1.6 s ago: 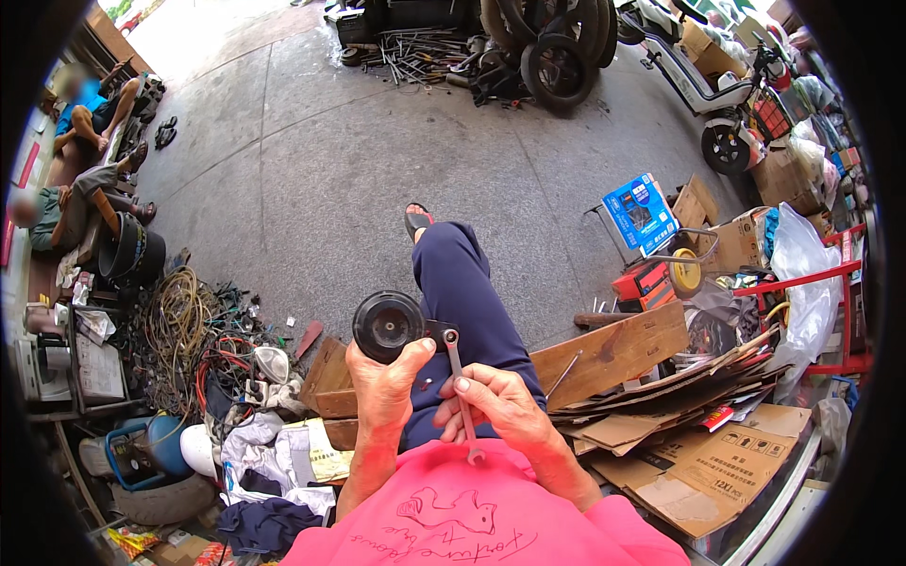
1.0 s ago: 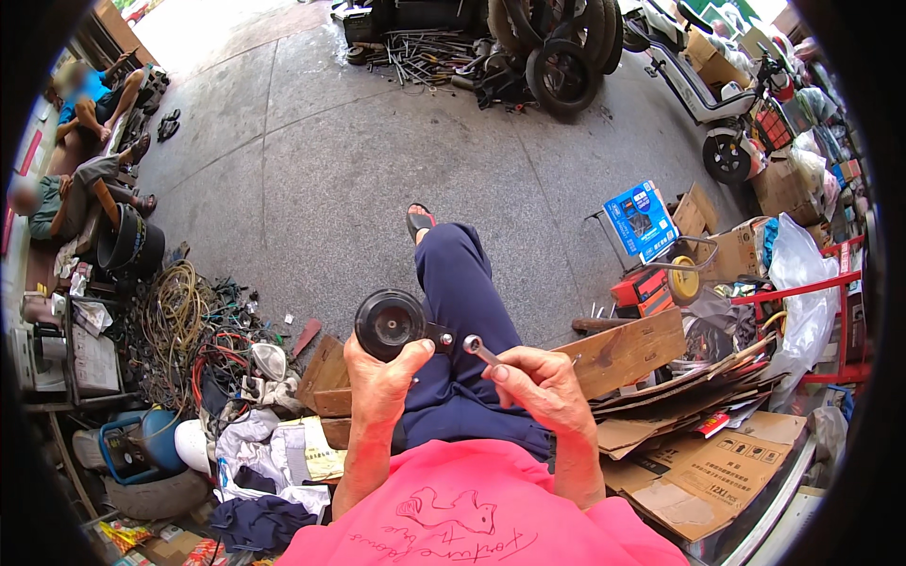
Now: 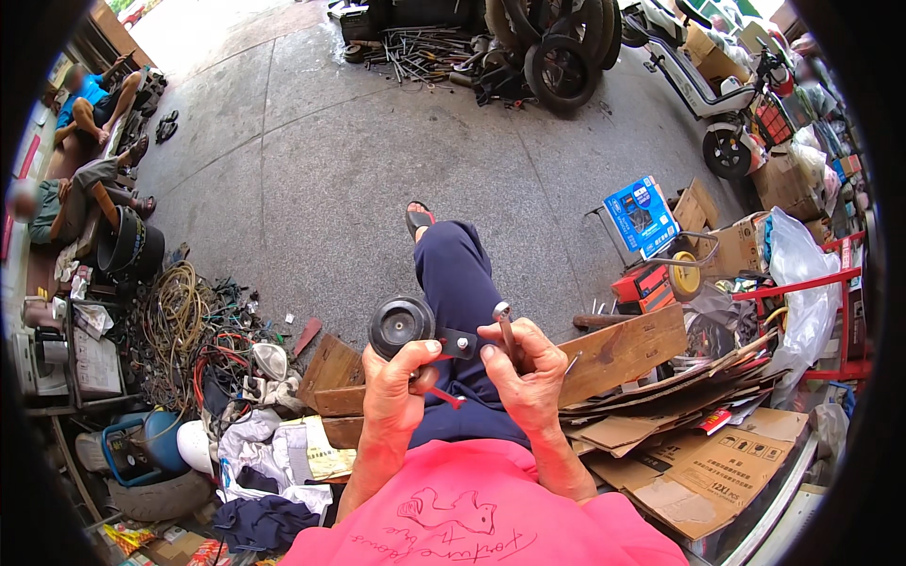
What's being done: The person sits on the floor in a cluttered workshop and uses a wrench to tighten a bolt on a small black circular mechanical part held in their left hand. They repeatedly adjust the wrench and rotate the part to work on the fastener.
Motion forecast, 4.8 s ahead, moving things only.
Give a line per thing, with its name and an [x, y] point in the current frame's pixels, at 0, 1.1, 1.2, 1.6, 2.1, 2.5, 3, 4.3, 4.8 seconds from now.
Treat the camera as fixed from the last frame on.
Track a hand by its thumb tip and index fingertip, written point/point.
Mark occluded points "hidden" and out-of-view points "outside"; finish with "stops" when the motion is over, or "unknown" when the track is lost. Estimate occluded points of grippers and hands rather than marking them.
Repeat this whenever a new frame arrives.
black round horn with bracket: [403, 328] [409, 327] [410, 328] [409, 328] [413, 330] [417, 329] stops
metal combination wrench: [510, 344] [505, 351] [505, 346] [502, 346] [505, 356] [509, 354] [509, 353] [512, 352] [510, 364]
left hand: [434, 348]/[418, 337] [445, 348]/[428, 337] [445, 348]/[429, 339] [445, 347]/[429, 338] [447, 349]/[432, 340] [452, 351]/[438, 340] stops

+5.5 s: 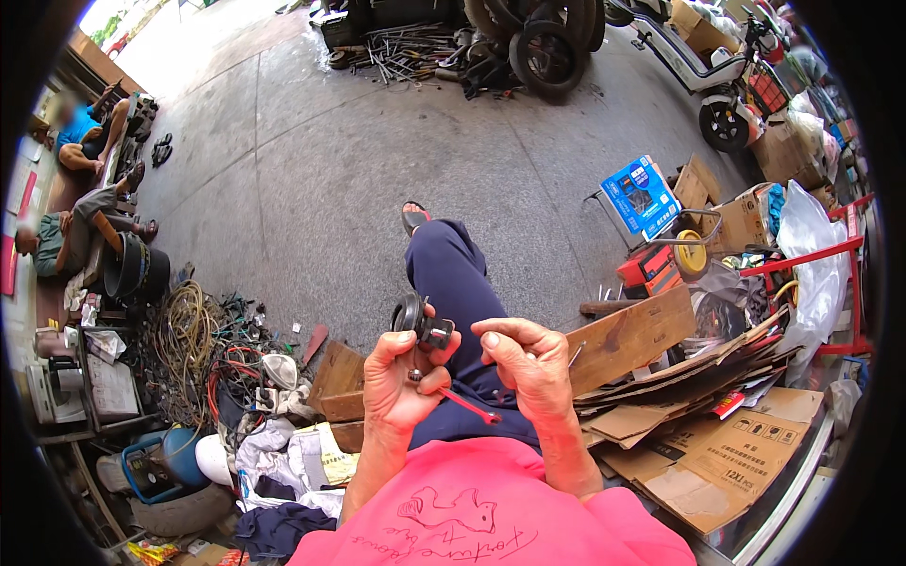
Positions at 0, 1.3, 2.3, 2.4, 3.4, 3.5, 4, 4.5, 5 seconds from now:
black round horn with bracket: [418, 323] [422, 326] [416, 340] [417, 340] [395, 328] [398, 328] [408, 329] [409, 332] [408, 338]
metal combination wrench: hidden [520, 368] hidden hidden [527, 350] [520, 350] [507, 359] [501, 370] [499, 381]
small silver bolt: hidden hidden [471, 338] [471, 338] [442, 331] [441, 334] [438, 339] [434, 351] [430, 362]
left hand: [404, 336]/[427, 308] [437, 345]/[429, 326] [454, 349]/[432, 333] [454, 349]/[433, 332] [432, 337]/[410, 318] [429, 340]/[409, 317] [419, 343]/[424, 311] [414, 351]/[426, 319] [415, 359]/[428, 326]
right hand: [489, 339]/[477, 328] [482, 346]/[475, 334] [481, 352]/[485, 341] [481, 352]/[484, 341] [490, 330]/[486, 321] [479, 333]/[474, 323] [452, 346]/[451, 329] [446, 359]/[448, 346] [448, 368]/[444, 357]

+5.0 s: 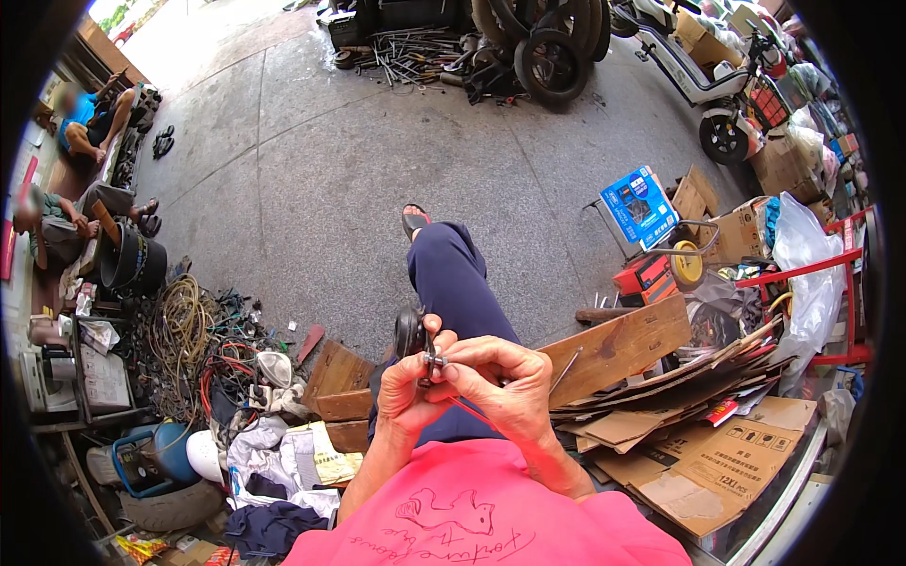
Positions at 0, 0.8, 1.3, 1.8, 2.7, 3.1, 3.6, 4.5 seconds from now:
left hand: [419, 358]/[432, 326] [408, 360]/[423, 325] [410, 359]/[426, 329] [414, 358]/[425, 329] [418, 358]/[429, 322] [416, 355]/[426, 316] [404, 358]/[408, 318] [414, 360]/[417, 319]

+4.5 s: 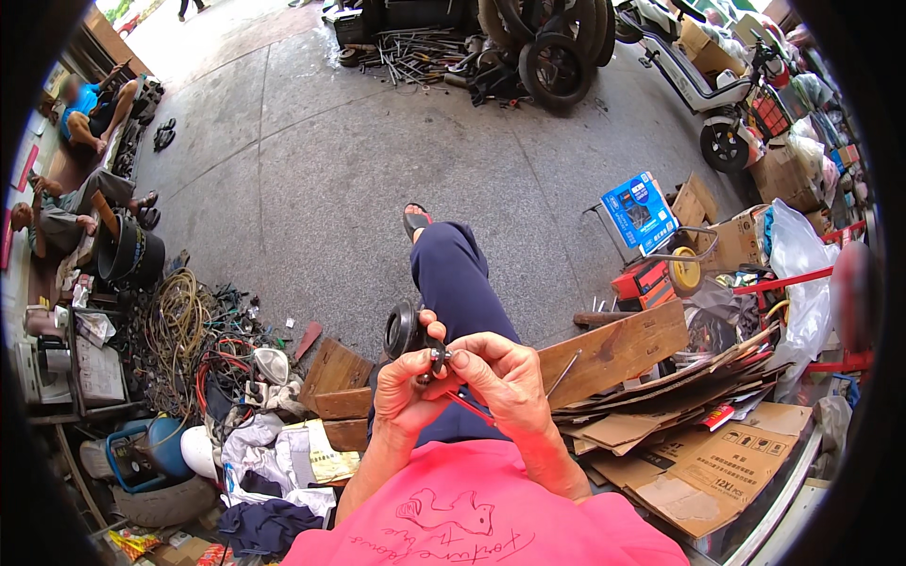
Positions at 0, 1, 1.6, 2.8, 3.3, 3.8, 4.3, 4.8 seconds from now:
black round horn with bracket: [408, 333] [420, 326] [404, 328] [424, 324] stops
small silver bolt: [440, 355] [447, 353] [450, 345] [461, 341] [447, 349] [445, 357] [449, 349] [452, 351]
left hand: [421, 360]/[424, 319] [428, 329]/[439, 323] [430, 335]/[427, 314] [443, 345]/[448, 320] [429, 351]/[440, 324] stops
right hand: [460, 356]/[446, 354] [459, 351]/[449, 343] [466, 341]/[461, 342] [469, 343]/[468, 340] [457, 347]/[451, 345] [457, 364]/[458, 348] [460, 356]/[464, 337] [463, 358]/[467, 341]

